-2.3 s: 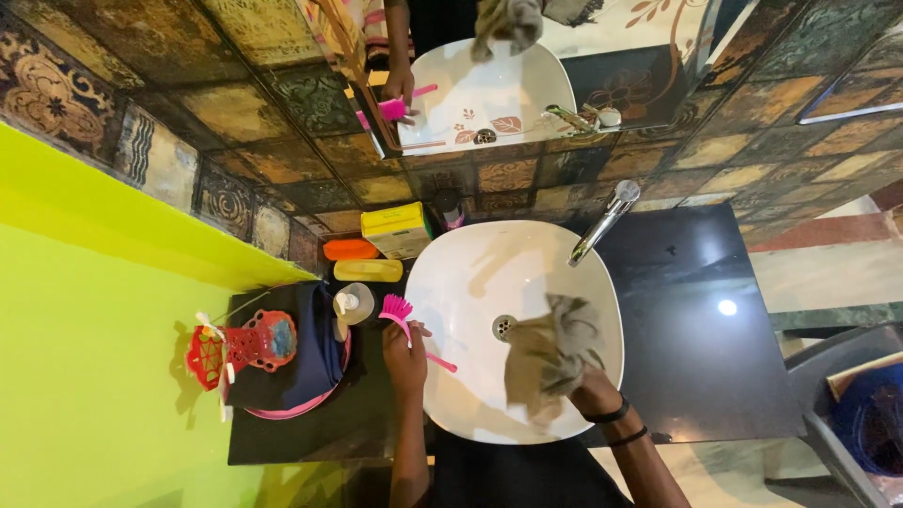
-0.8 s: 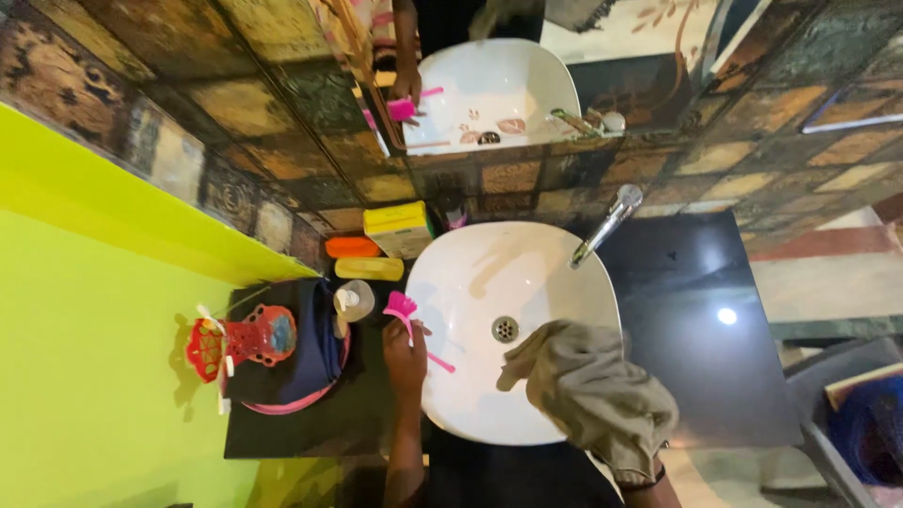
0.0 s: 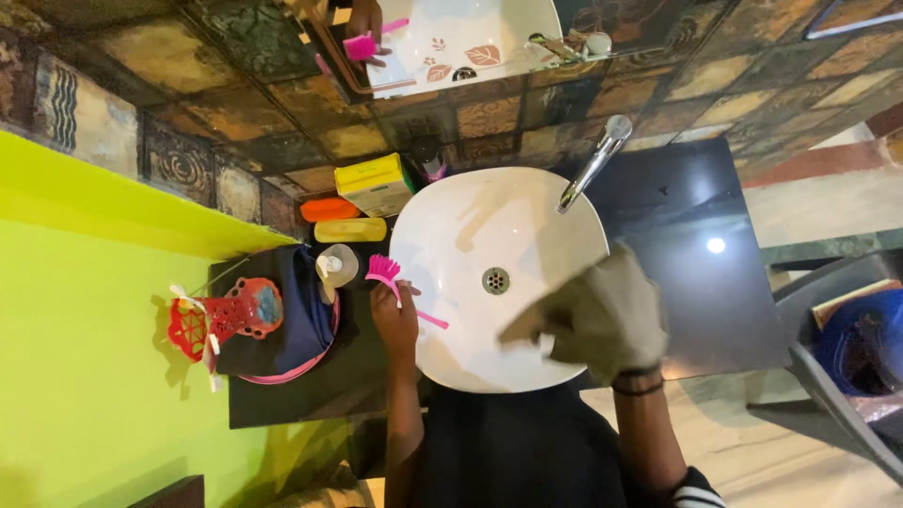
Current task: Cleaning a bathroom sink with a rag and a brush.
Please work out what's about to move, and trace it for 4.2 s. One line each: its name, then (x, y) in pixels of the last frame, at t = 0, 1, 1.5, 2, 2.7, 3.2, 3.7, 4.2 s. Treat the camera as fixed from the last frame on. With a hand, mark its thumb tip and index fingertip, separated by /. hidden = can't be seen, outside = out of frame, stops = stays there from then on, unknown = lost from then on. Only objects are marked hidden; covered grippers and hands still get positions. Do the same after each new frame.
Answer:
beige rag: (598, 317) (649, 338) (526, 274) (507, 267) (493, 298) (528, 315) (510, 311) (511, 265)
right hand: (576, 263)/(568, 260) (588, 309)/(591, 297) (549, 307)/(554, 285) (517, 338)/(517, 308) (486, 337)/(471, 312) (853, 325)/outside (505, 370)/(491, 340) (486, 309)/(495, 271)

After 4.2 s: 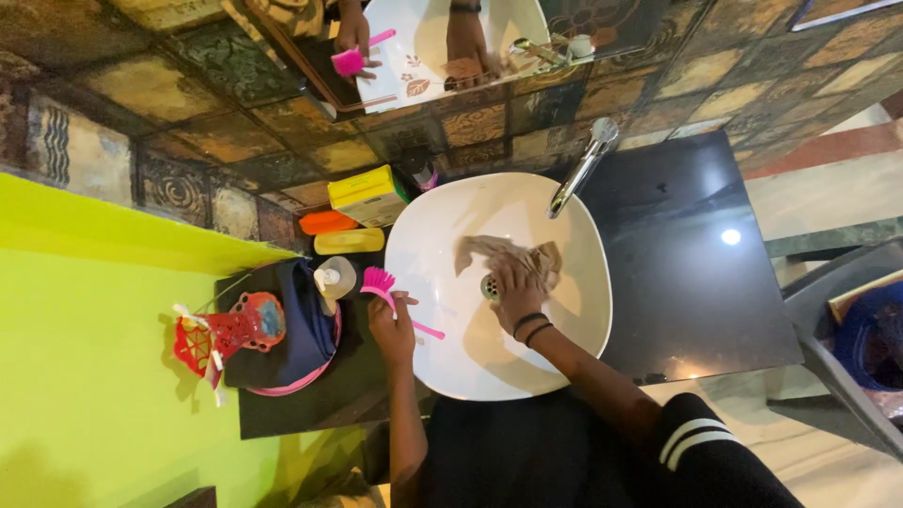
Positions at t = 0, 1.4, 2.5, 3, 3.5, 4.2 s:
beige rag: (514, 264) (517, 315) (530, 298) (520, 299) (519, 289) (514, 283)
pink scrub brush: (394, 302) (391, 294) (419, 292) (419, 297) stops
left hand: (398, 296)/(411, 301) (398, 288)/(408, 294) (426, 287)/(433, 295) (422, 290)/(428, 297) (419, 295)/(419, 296) (415, 294)/(421, 302)
right hand: (490, 308)/(497, 271) (474, 374)/(467, 349) (501, 339)/(494, 308) (495, 335)/(479, 304) (485, 324)/(477, 287) (487, 320)/(481, 293)

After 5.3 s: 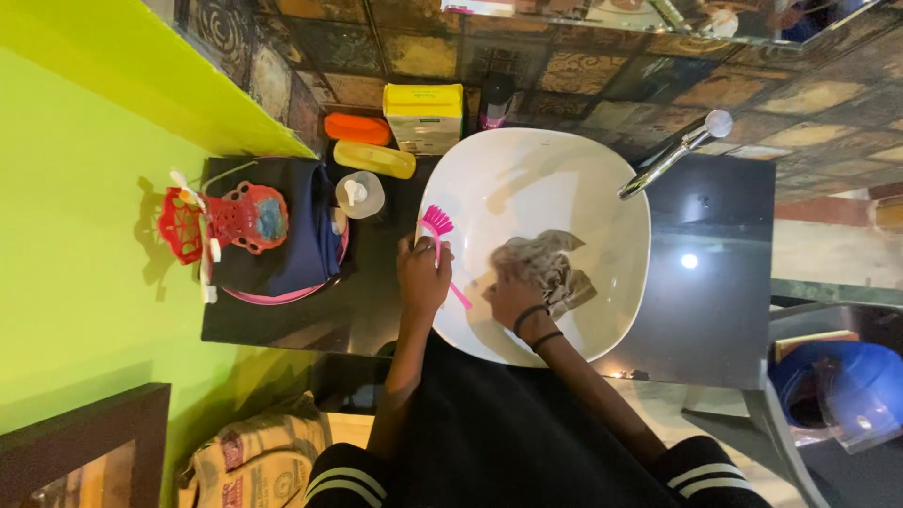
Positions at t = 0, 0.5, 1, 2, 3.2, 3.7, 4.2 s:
beige rag: (540, 272) (539, 270) (521, 270) (520, 251) (529, 281) stops
right hand: (487, 288)/(505, 256) (483, 285)/(503, 257) (477, 290)/(479, 266) (494, 274)/(508, 238) (486, 286)/(499, 269) (490, 287)/(509, 266) (503, 284)/(523, 268)

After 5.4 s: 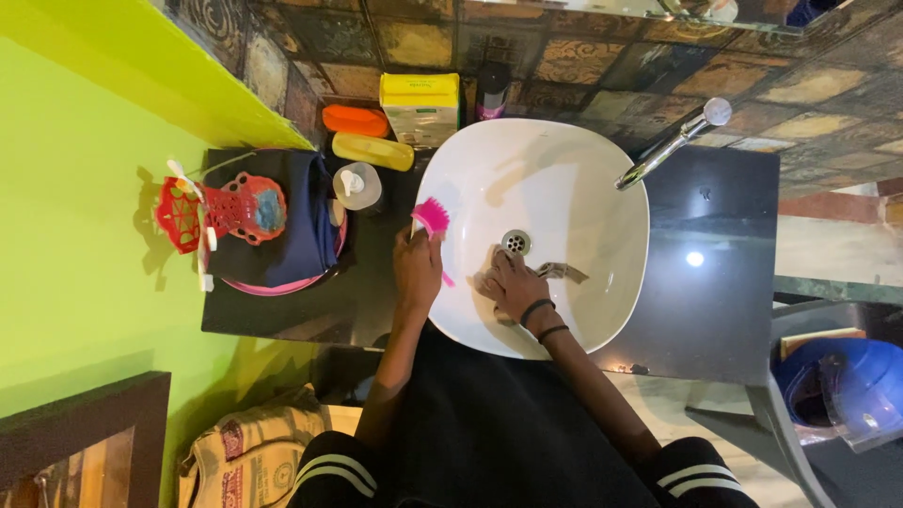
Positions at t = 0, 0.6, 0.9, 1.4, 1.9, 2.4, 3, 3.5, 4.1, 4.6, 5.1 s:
pink scrub brush: (433, 238) (434, 245) (436, 246) (436, 245) (435, 247) (439, 248) (439, 246) (441, 254) (448, 255) (446, 262) (446, 261)
left hand: (435, 236)/(437, 232) (446, 243)/(438, 241) (452, 240)/(439, 247) (452, 240)/(435, 253) (452, 241)/(439, 247) (451, 239)/(447, 241) (456, 241)/(452, 240) (456, 242)/(445, 258) (463, 243)/(444, 257) stops
right hand: (487, 279)/(501, 248) (501, 281)/(531, 257) (499, 281)/(528, 258) (508, 266)/(520, 248) (502, 284)/(517, 259) (496, 283)/(515, 252) (498, 286)/(511, 256) (512, 263)/(522, 231) (530, 268)/(531, 243) (515, 262)/(533, 233) (516, 262)/(536, 232)

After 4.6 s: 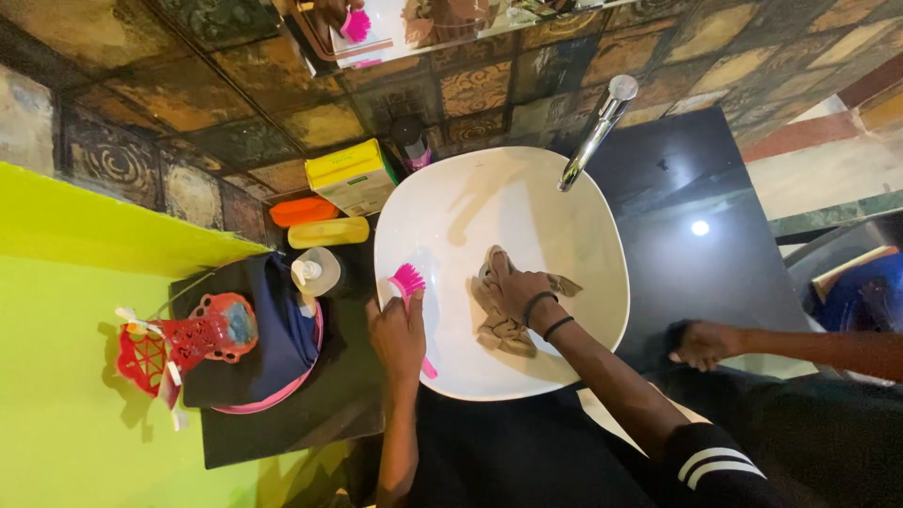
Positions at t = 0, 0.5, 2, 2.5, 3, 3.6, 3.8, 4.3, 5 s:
beige rag: (508, 305) (509, 304) (509, 303) (504, 316) (502, 311) (504, 330) (496, 323) (498, 309) (503, 324)
right hand: (490, 287)/(500, 254) (493, 287)/(503, 252) (493, 287)/(516, 253) (478, 333)/(501, 280) (482, 299)/(494, 262) (486, 329)/(504, 282) (480, 316)/(493, 273) (491, 296)/(501, 264) (495, 300)/(515, 262)

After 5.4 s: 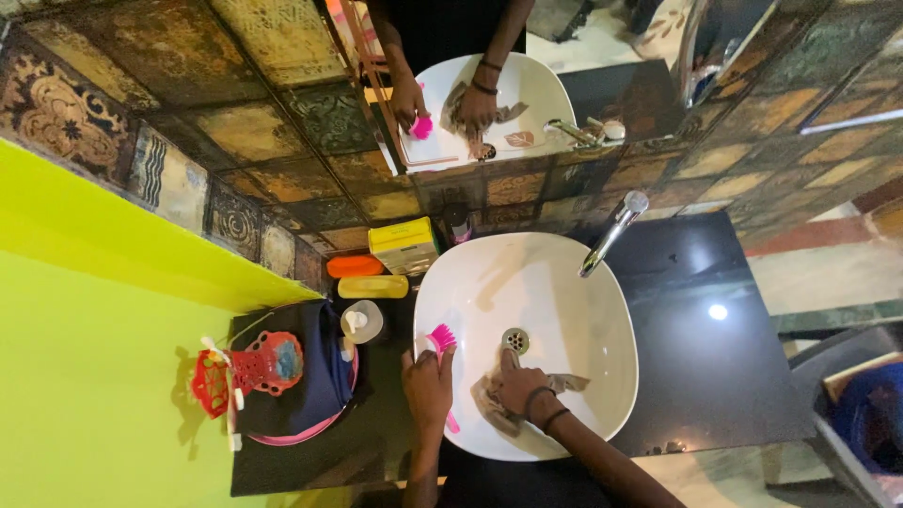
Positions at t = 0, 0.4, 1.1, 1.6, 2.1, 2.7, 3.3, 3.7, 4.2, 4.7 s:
beige rag: (511, 394) (520, 377) (514, 382) (510, 369) (504, 375) (474, 335) (541, 379) (495, 419) (548, 302) (512, 366)
right hand: (496, 384)/(509, 351) (514, 368)/(534, 352) (513, 377)/(532, 340) (507, 355)/(522, 322) (488, 364)/(490, 337) (461, 364)/(453, 332) (517, 408)/(517, 366) (500, 446)/(487, 422) (531, 321)/(529, 290) (522, 409)/(511, 385)

